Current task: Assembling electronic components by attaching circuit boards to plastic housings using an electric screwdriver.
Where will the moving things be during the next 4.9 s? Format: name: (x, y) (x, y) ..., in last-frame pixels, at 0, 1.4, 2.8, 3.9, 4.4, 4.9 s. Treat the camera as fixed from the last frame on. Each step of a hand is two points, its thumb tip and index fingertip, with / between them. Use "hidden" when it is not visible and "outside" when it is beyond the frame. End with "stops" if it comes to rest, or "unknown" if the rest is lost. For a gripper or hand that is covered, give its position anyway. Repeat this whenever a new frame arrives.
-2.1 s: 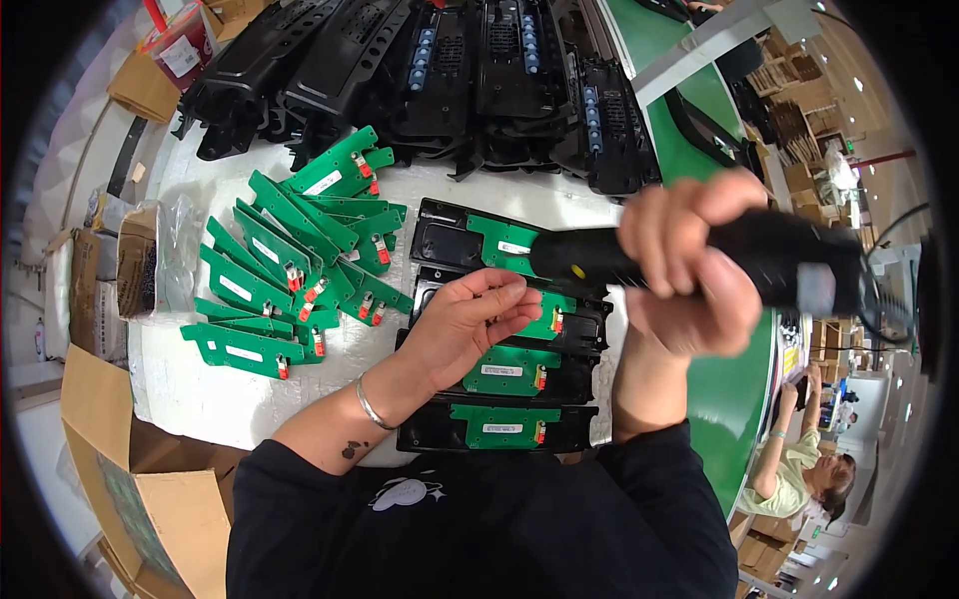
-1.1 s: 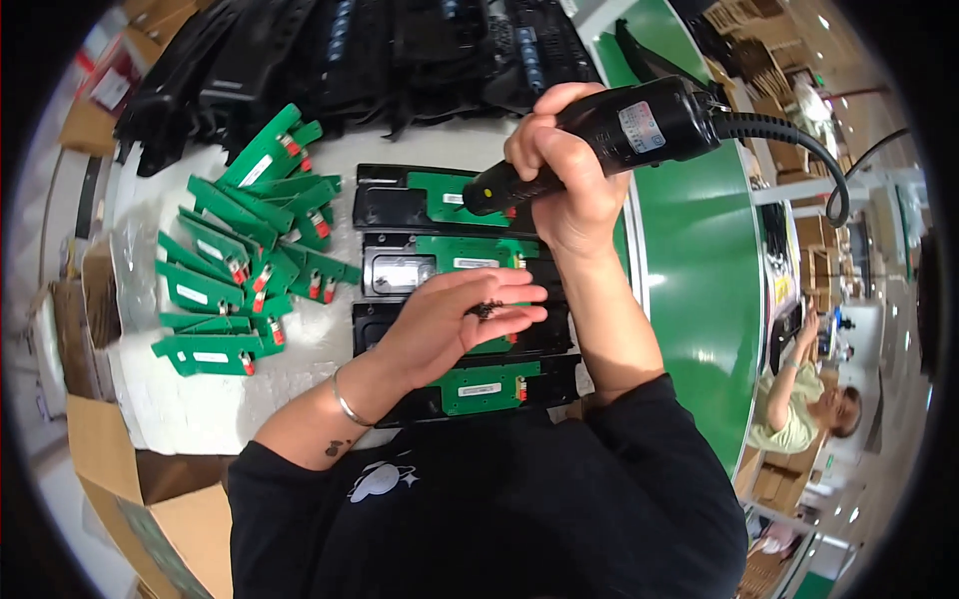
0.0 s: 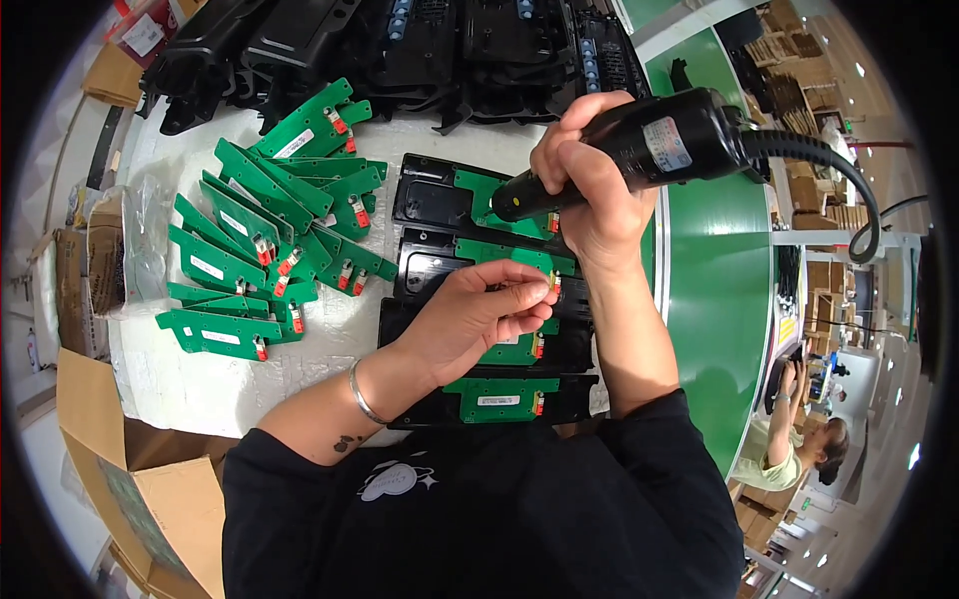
black electric screwdriver: (620, 153) (712, 278) (751, 320) (667, 146) (650, 123) (760, 304)
left hand: (536, 282)/(549, 282) (510, 243)/(545, 272) (503, 247)/(521, 252) (527, 275)/(545, 283) (522, 275)/(538, 267) (503, 258)/(518, 250)
right hand: (569, 147)/(571, 116) (702, 263)/(719, 213) (790, 370)/(814, 298) (640, 120)/(645, 107) (616, 108)/(615, 103) (789, 344)/(809, 281)

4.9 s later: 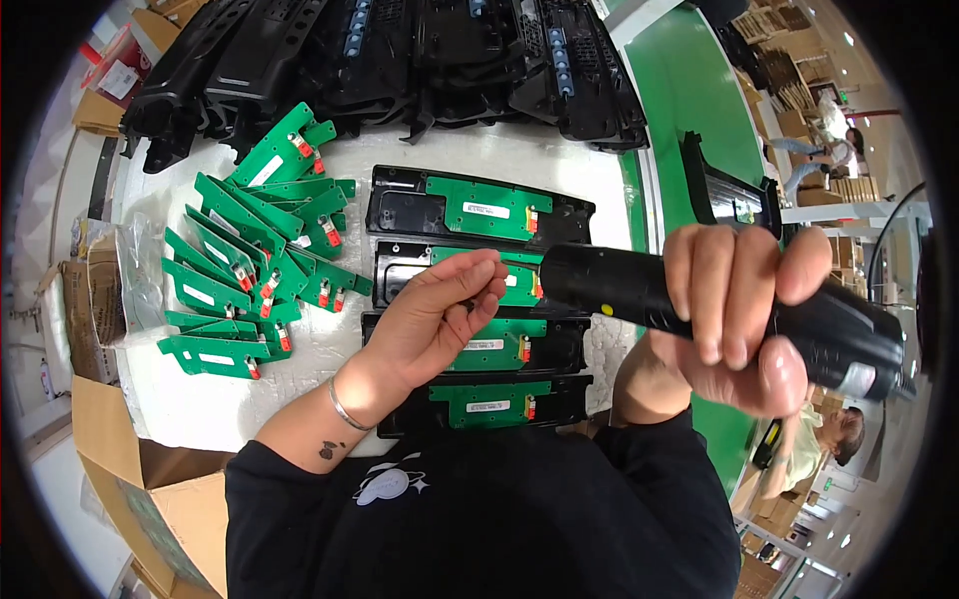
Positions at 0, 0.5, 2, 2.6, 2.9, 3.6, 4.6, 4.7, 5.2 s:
black electric screwdriver: (734, 307) (696, 270) (728, 366) (683, 169) (672, 167) (759, 363) (677, 440) (684, 422) (668, 276)
handful of small black screws: (469, 305) (502, 329) (480, 322) (504, 336) (499, 336) (485, 335) (493, 351) (497, 354) (515, 366)
left hand: (475, 266)/(492, 257) (506, 286)/(543, 291) (487, 282)/(509, 281) (513, 302)/(538, 307) (509, 299)/(528, 308) (501, 302)/(518, 293) (498, 299)/(516, 319) (508, 302)/(535, 321) (533, 337)/(556, 345)
right hand: (772, 353)/(794, 276) (684, 257)/(690, 199) (746, 423)/(779, 362) (659, 140)/(664, 125) (646, 140)/(650, 130) (765, 411)/(791, 345) (667, 509)/(705, 470) (686, 480)/(725, 435) (644, 263)/(651, 222)

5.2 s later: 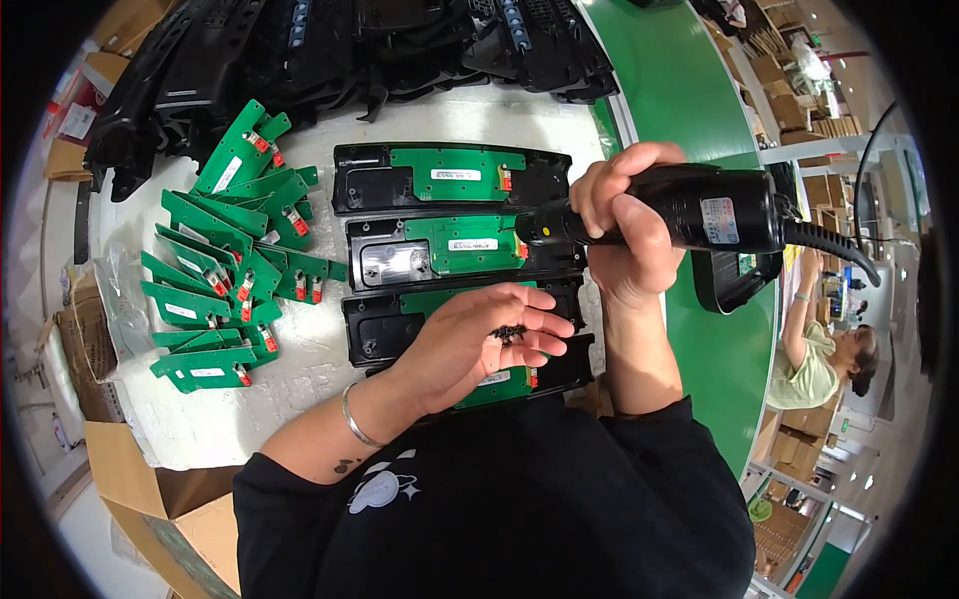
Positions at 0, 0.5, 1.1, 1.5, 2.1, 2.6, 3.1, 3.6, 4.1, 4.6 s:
black electric screwdriver: (655, 211) (631, 192) (752, 344) (738, 356) (657, 172) (722, 265) (736, 304) (730, 345) (649, 180) (634, 163)
handful of small black screws: (506, 332) (508, 340) (485, 315) (489, 323) (506, 324) (473, 294) (478, 304) (482, 310) (502, 318) (494, 314)
left hand: (521, 298)/(548, 305) (525, 298)/(539, 314) (492, 273)/(511, 271) (494, 279)/(510, 288) (517, 284)/(547, 289) (481, 247)/(519, 248) (481, 260)/(505, 258) (483, 266)/(502, 268) (516, 282)/(542, 277) (519, 287)/(534, 283)
right hand: (626, 200)/(627, 155) (570, 197)/(582, 166) (782, 397)/(812, 343) (760, 427)/(797, 372) (618, 163)/(613, 123) (786, 286)/(788, 217) (801, 351)/(816, 288) (769, 428)/(809, 348) (609, 161)/(618, 130) (595, 153)/(599, 120)

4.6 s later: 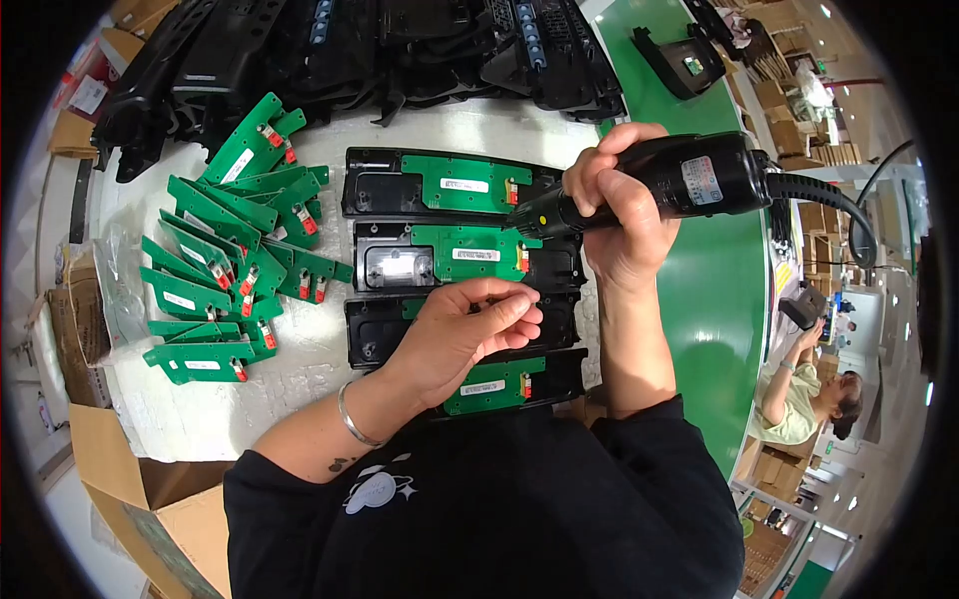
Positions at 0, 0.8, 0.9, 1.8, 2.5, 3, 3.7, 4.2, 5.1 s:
black electric screwdriver: (641, 186) (749, 357) (751, 374) (680, 221) (670, 215) (726, 273) (731, 430) (717, 426) (665, 263)
handful of small black screws: (494, 323) (481, 315) (485, 319) (504, 335) hidden hidden hidden (490, 371) (483, 398)
left hand: (521, 298)/(534, 296) (490, 274)/(504, 276) (492, 275)/(507, 279) (523, 304)/(545, 307) (518, 307)/(535, 303) (516, 309)/(530, 298) (532, 360)/(549, 372) (508, 331)/(528, 332) (502, 369)/(519, 380)
right hand: (606, 174)/(611, 143) (770, 389)/(798, 328) (770, 420)/(804, 361) (659, 204)/(665, 175) (632, 206)/(634, 177) (721, 276)/(730, 235) (734, 485)/(769, 441) (736, 497)/(773, 453) (629, 250)/(639, 214)

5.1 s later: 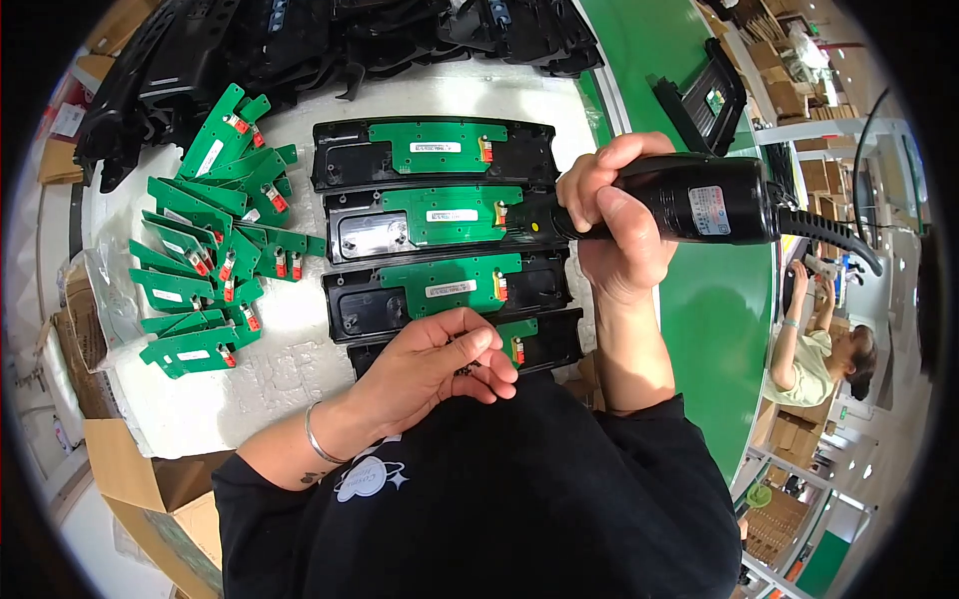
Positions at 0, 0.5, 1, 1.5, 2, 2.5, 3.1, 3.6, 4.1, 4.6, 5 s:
black electric screwdriver: (647, 204) (647, 225) (696, 383) (613, 212) (594, 203) (665, 380) (649, 377) (563, 216) (532, 195) (603, 307) (640, 352)
handful of small black screws: (468, 367) (465, 349) (462, 330) (458, 352) (444, 341) (428, 330) (429, 327) (454, 349) (411, 331) (416, 328) (420, 325)
left hand: (485, 334)/(506, 346) (464, 307)/(481, 306) (456, 289)/(477, 294) (464, 318)/(497, 313) (455, 316)/(470, 315) (427, 288)/(447, 288) (420, 282)/(440, 292) (456, 308)/(497, 305) (449, 324)/(467, 316) (417, 297)/(433, 282) (412, 281)/(451, 279)
right hand: (605, 192)/(613, 152) (612, 230)/(636, 191) (717, 478)/(766, 418) (565, 206)/(575, 151) (507, 205)/(527, 168) (689, 488)/(754, 418) (678, 489)/(745, 413) (525, 219)/(517, 149) (475, 202)/(468, 151) (625, 368)/(672, 285) (682, 449)/(752, 358)

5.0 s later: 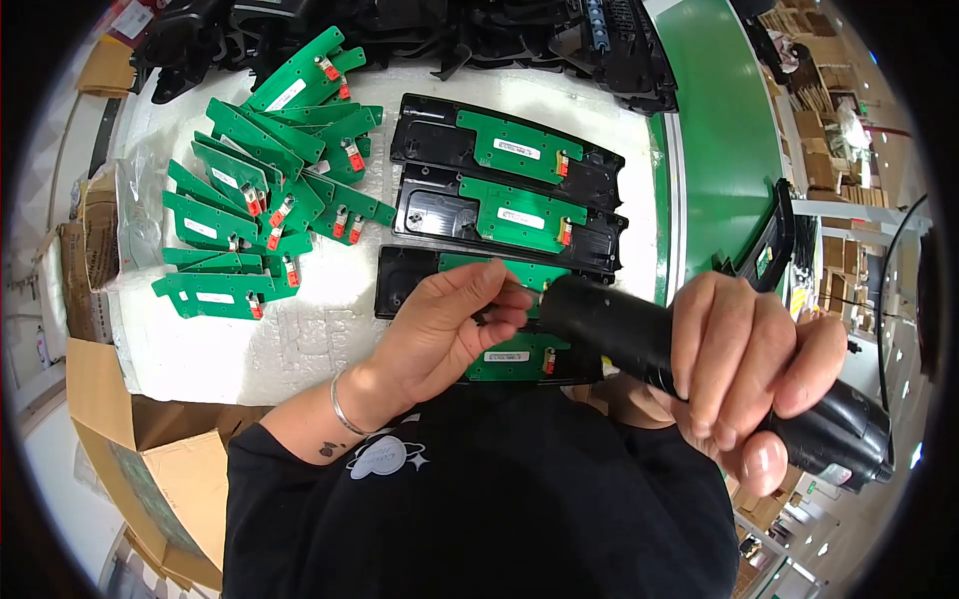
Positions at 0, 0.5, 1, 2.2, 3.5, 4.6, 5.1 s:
black electric screwdriver: (722, 371) (668, 187) (652, 166) (732, 221) (755, 353) (725, 312) (679, 238)
handful of small black screws: (481, 316) (493, 332) hidden (491, 319) (471, 295) hidden (481, 301)
left hand: (484, 271)/(519, 279) (504, 292)/(533, 305) (488, 286)/(498, 278) (499, 278)/(539, 281) (468, 251)/(490, 249) (457, 236)/(478, 228) (474, 251)/(519, 263)
right hand: (743, 450)/(797, 387) (631, 169)/(640, 127) (566, 169)/(565, 146) (683, 202)/(697, 164) (768, 433)/(814, 357) (772, 392)/(811, 309) (669, 228)/(687, 147)

